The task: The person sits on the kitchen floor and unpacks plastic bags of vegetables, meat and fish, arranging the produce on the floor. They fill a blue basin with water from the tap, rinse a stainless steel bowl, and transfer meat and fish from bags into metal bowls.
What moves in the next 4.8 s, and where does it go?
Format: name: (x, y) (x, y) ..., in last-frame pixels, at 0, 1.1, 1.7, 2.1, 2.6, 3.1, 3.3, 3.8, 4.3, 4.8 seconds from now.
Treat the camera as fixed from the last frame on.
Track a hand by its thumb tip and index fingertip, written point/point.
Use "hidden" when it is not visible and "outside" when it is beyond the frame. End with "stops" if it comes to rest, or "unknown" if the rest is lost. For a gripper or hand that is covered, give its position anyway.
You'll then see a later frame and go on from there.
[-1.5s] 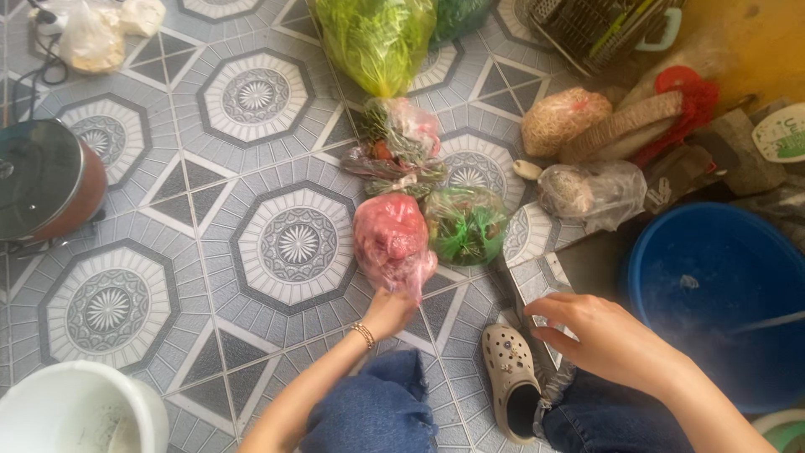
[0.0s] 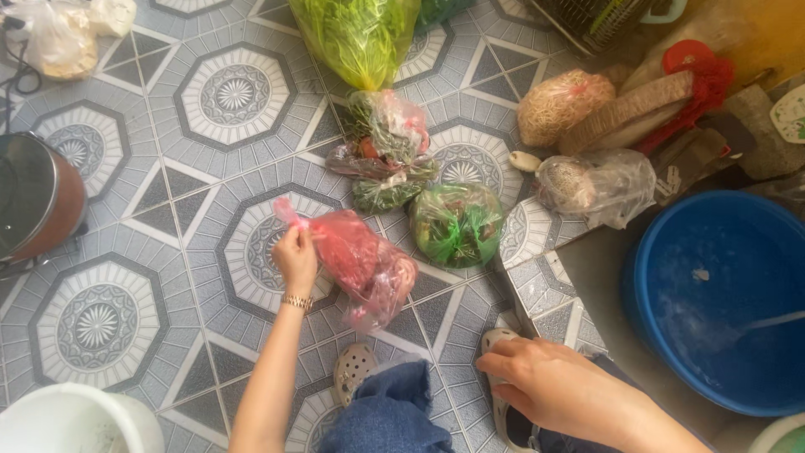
pink plastic bag of meat: (358, 262) (370, 245) (355, 233) stops
left hand: (305, 225)/(305, 235) (407, 314)/(413, 282) (460, 334)/(475, 290) outside (631, 377)/(639, 344) outside/(683, 448) (618, 376)/(638, 355) (574, 346)/(588, 337) (626, 376)/(630, 341) (614, 375)/(630, 342)
right hand: (497, 395)/(484, 376) (514, 388)/(489, 359) outside outside outside outside outside outside outside outside

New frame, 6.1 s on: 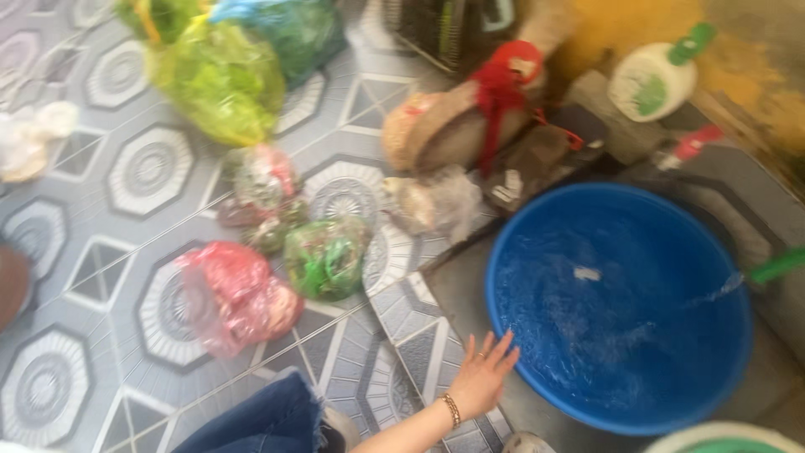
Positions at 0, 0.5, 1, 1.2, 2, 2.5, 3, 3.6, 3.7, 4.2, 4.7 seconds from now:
left hand: (495, 386)/(513, 350) (405, 331)/(417, 305) (243, 316)/(244, 307) (296, 308)/(303, 283) (311, 295)/(313, 279) (133, 346)/(132, 326) outside outside outside unknown

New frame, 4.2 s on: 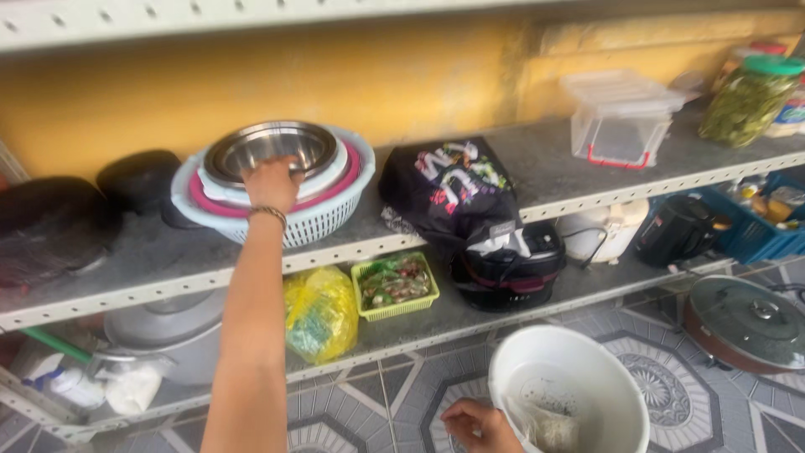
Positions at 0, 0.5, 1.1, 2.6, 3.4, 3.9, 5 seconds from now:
nested small steel bowls: (269, 150) (263, 153) (310, 155) (441, 378) (502, 422) outside outside
small light blue colander: (308, 184) (308, 184) (308, 184) (276, 157) (294, 150) outside outside
large steel bowl: hidden (312, 199) hidden (327, 186) hidden hidden hidden
left hand: (300, 175)/(294, 159) (293, 176)/(270, 150) (327, 240)/(340, 228) (293, 195)/(311, 165) (293, 246)/(308, 230) outside outside
right hand: (454, 423)/(450, 420) (444, 441)/(440, 440) (456, 388)/(446, 374) (482, 412)/(481, 415) outside/(525, 451) outside outside

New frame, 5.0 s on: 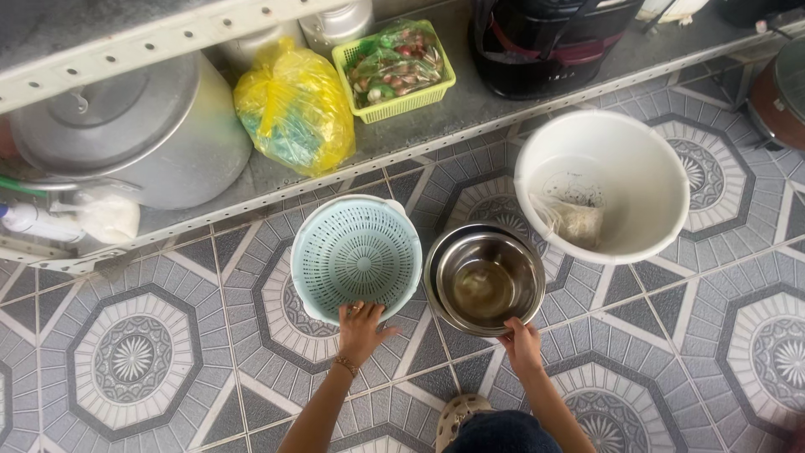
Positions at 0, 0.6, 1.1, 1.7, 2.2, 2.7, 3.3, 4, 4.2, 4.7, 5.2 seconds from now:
nested small steel bowls: (484, 279) (486, 282) (505, 286) (533, 304) (468, 263) (495, 230) hidden hidden hidden hidden hidden
small light blue colander: (357, 259) (354, 264) (359, 278) (443, 315) (495, 331) (495, 331) hidden hidden hidden hidden hidden
large steel bowl: hidden hidden hidden (359, 255) (346, 254) (378, 215) outside outside outside outside outside
left hand: (399, 333)/(381, 312) (306, 292)/(292, 293) (320, 308)/(315, 310) (446, 315)/(438, 315) (348, 301)/(353, 299) (358, 307)/(350, 293) outside outside outside outside outside
right hand: (509, 317)/(508, 317) (509, 322)/(505, 326) (533, 328)/(529, 335) (576, 366)/(569, 367) (485, 309)/(480, 300) (527, 333)/(515, 322) outside outside outside outside outside

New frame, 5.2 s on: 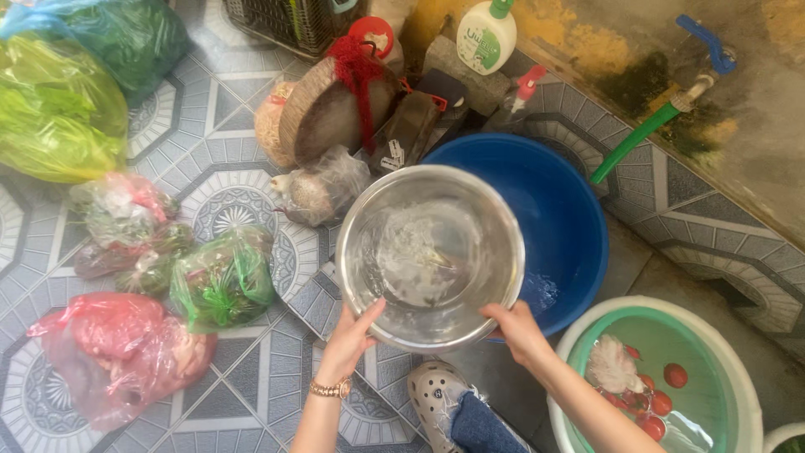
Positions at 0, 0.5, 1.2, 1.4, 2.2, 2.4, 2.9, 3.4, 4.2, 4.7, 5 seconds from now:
large steel bowl: (430, 257) (430, 269) (433, 268) (433, 275) (437, 273) (437, 275) (438, 279) (433, 279) (436, 276) (430, 261) (454, 272)
left hand: (376, 303)/(363, 281) (377, 320)/(367, 300) (373, 311)/(368, 289) (371, 315)/(365, 293) (370, 312)/(369, 293) (369, 310)/(367, 292) (367, 316)/(365, 299) (361, 307)/(358, 286) (372, 313)/(375, 300) (371, 297)/(366, 276) (382, 303)/(375, 282)
right hand: (484, 307)/(479, 305) (448, 309)/(439, 298) (454, 321)/(419, 323) (449, 322)/(426, 330) (451, 324)/(420, 322) (454, 327)/(423, 325) (456, 333)/(429, 338) (456, 338)/(416, 337) (432, 288)/(388, 276) (443, 361)/(440, 339) (456, 352)/(460, 341)

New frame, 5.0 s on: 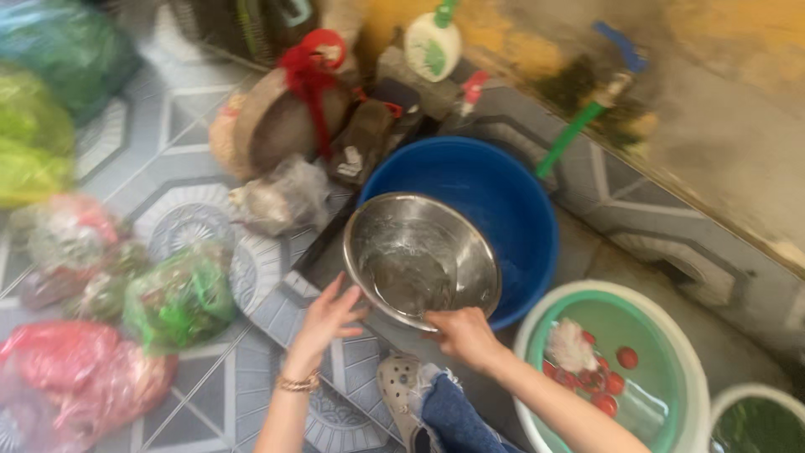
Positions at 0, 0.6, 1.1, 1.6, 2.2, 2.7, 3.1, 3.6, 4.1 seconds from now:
knotted green plastic bag: (180, 303) (180, 303) (180, 303) (180, 303) (190, 289) (201, 300) (179, 325) (208, 355) (244, 370)
large steel bowl: (421, 260) (694, 219) (568, 197) (337, 266) (326, 261) (310, 265) (300, 264) (291, 262) (285, 264)
left hand: (354, 296)/(346, 278) (371, 315)/(368, 297) (369, 302)/(366, 287) (232, 308)/(229, 300) (210, 308)/(197, 304) (217, 316)/(215, 326) (170, 335)/(179, 339) (212, 340)/(220, 341) (245, 290)/(242, 282)
right hand: (429, 337)/(432, 327) (717, 274)/(745, 255) (599, 253)/(594, 236) (402, 319)/(383, 317) (373, 315)/(360, 313) (375, 312)/(364, 300) (369, 297)/(360, 290) (354, 307)/(343, 301) (350, 275)/(338, 268)

